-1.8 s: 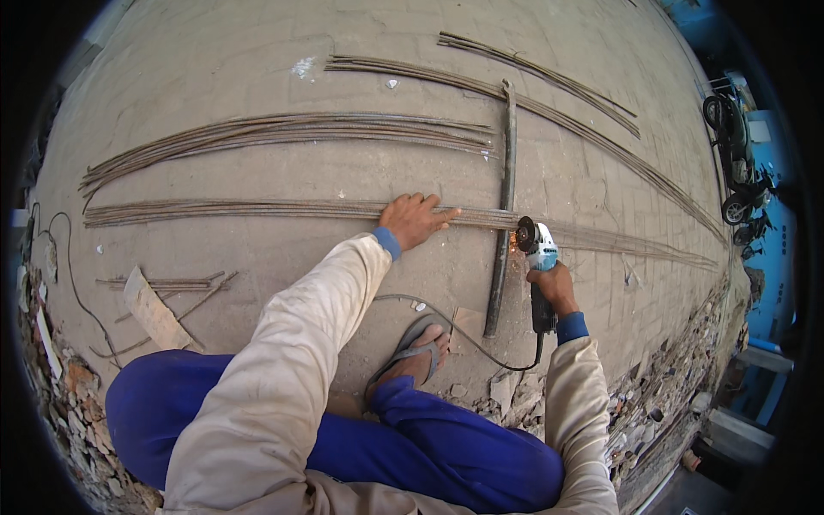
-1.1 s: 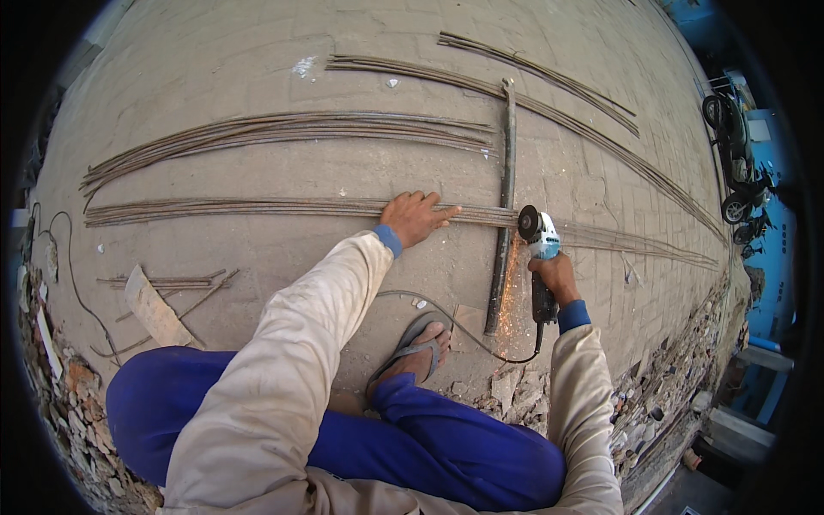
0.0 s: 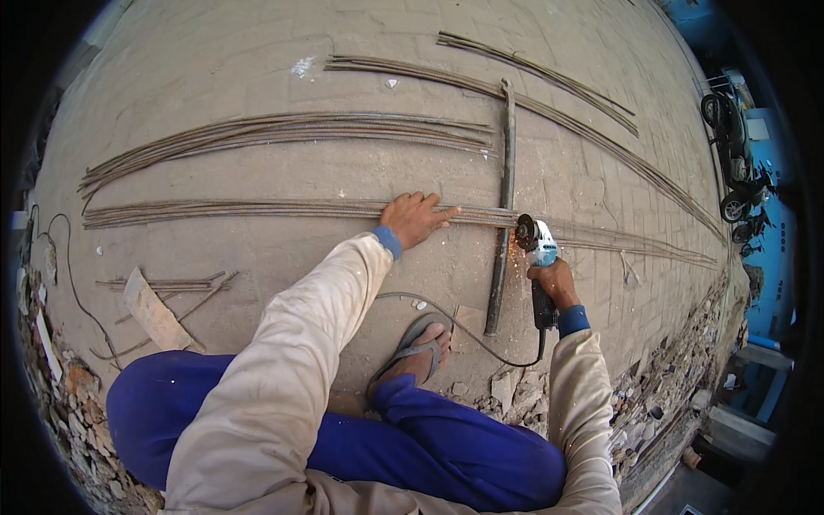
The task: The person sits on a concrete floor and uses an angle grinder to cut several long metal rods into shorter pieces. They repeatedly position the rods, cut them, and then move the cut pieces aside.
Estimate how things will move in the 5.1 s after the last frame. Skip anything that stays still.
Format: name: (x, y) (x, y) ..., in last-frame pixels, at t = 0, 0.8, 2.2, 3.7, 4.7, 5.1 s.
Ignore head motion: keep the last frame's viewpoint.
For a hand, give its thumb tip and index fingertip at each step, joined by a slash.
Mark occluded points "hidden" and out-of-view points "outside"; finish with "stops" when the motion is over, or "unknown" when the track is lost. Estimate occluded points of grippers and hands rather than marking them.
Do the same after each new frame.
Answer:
angle grinder: (541, 263) (542, 260) (544, 253) (546, 249) (541, 258) (562, 286)
bundle of metal rods: (366, 209) (366, 208) (348, 207) (345, 209) (347, 210) (344, 201)
left hand: (442, 227)/(458, 210) (443, 227)/(458, 210) (439, 224)/(455, 209) (443, 227)/(457, 210) (437, 225)/(450, 209) (485, 281)/(493, 264)
right hand: (531, 272)/(542, 269) (531, 269)/(540, 267) (531, 263)/(541, 264) (537, 261)/(545, 261) (530, 268)/(537, 269) (556, 278)/(552, 279)

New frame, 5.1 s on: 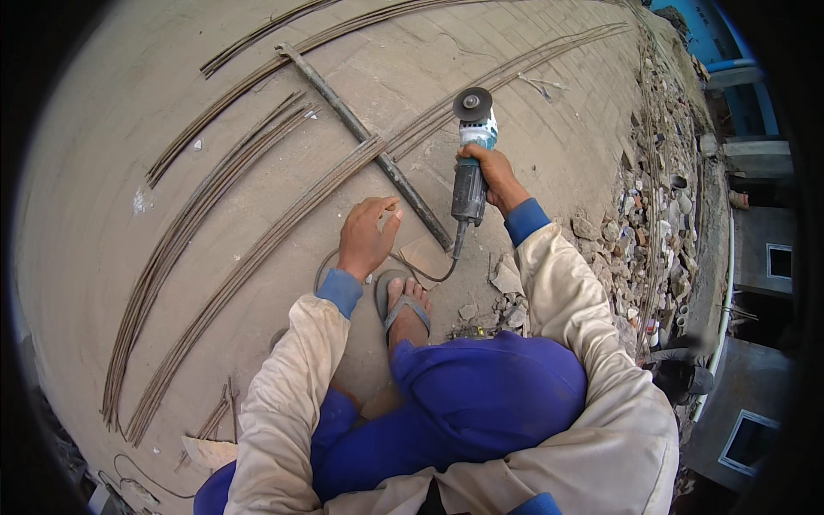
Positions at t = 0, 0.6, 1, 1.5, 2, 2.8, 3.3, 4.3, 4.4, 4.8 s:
angle grinder: (474, 154) (485, 202) (516, 220) (518, 230) (521, 230) hidden hidden hidden hidden (522, 225)
bundle of metal rods: (251, 261) (251, 261) (251, 261) (257, 261) (257, 267) (234, 298) (226, 308) (215, 313) (213, 315) (221, 304)
left hand: (396, 214)/(392, 194) (455, 258)/(442, 249) (249, 251)/(248, 235) (226, 312)/(219, 291) (251, 286)/(240, 261) (248, 289)/(236, 273) (234, 306)/(220, 292) (204, 314)/(204, 314) (203, 314)/(203, 314) (200, 321)/(197, 320)
right hand: (461, 153)/(461, 156) (484, 191)/(479, 193) (529, 204)/(516, 205) (513, 215)/(497, 231) (509, 220)/(501, 261) (322, 219)/(305, 200) (325, 216)/(304, 194) (304, 197)/(312, 193) (303, 197)/(310, 193) (297, 205)/(301, 198)

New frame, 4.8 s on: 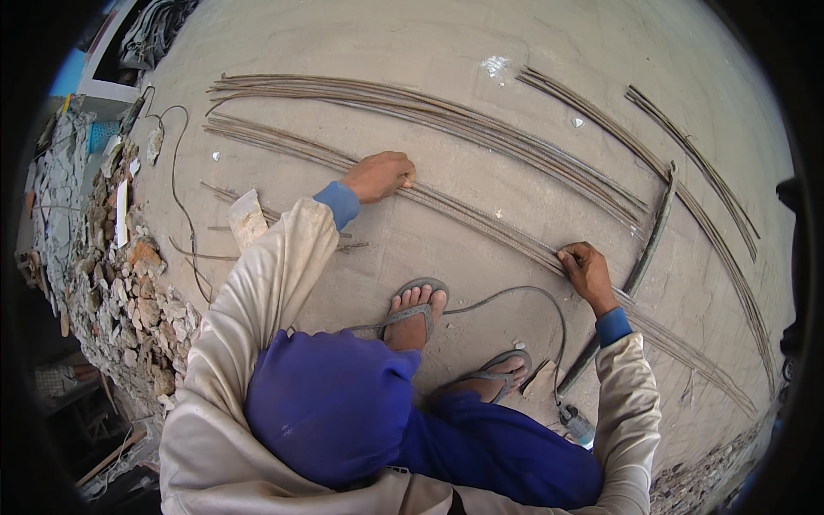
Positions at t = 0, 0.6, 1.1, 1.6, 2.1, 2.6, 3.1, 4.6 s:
bundle of metal rods: (431, 198) (473, 214) (411, 197) (401, 212) (449, 122) (499, 144) (604, 186) (604, 186)
single metal rod: hidden (467, 200) (440, 189) stops
left hand: (408, 183)/(405, 178) (408, 182)/(413, 167) (410, 212)/(414, 184) (382, 208)/(385, 194) (409, 119)/(407, 97) (407, 128)/(415, 94) (507, 173)/(534, 162) (628, 306)/(631, 295)
right hand: (563, 254)/(567, 252) (555, 250)/(559, 237) (551, 281)/(557, 261) (554, 299)/(556, 277) (582, 183)/(580, 158) (573, 188)/(587, 165) (633, 336)/(622, 345) (558, 413)/(553, 413)

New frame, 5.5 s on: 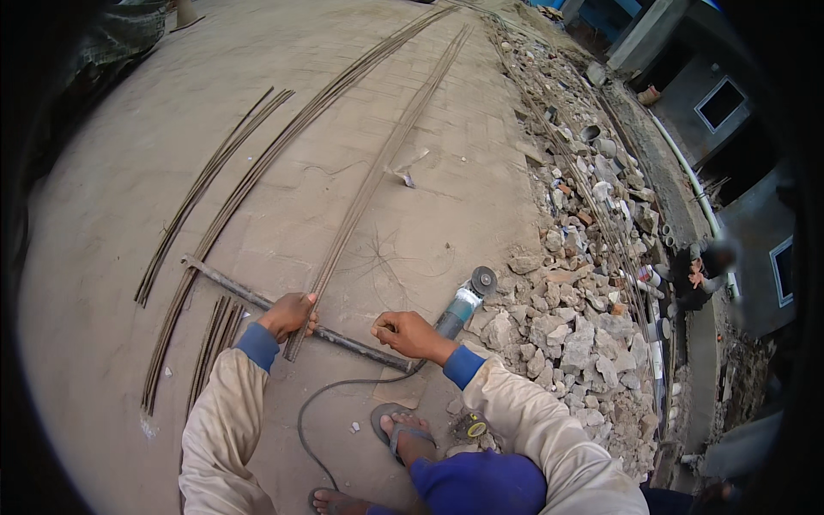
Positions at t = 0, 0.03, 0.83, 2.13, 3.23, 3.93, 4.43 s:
bundle of metal rods: (384, 161) (380, 164) (303, 366) (309, 349) (258, 390) (249, 498) (257, 481)
left hand: (315, 291)/(317, 308) (306, 305)/(309, 323) outside outside outside outside outside
right hand: (375, 333)/(378, 335) (370, 332)/(374, 333) (318, 365)/(325, 321) (539, 315)/(539, 293) (295, 404)/(289, 390) (283, 457)/(273, 442) (310, 376)/(297, 363)

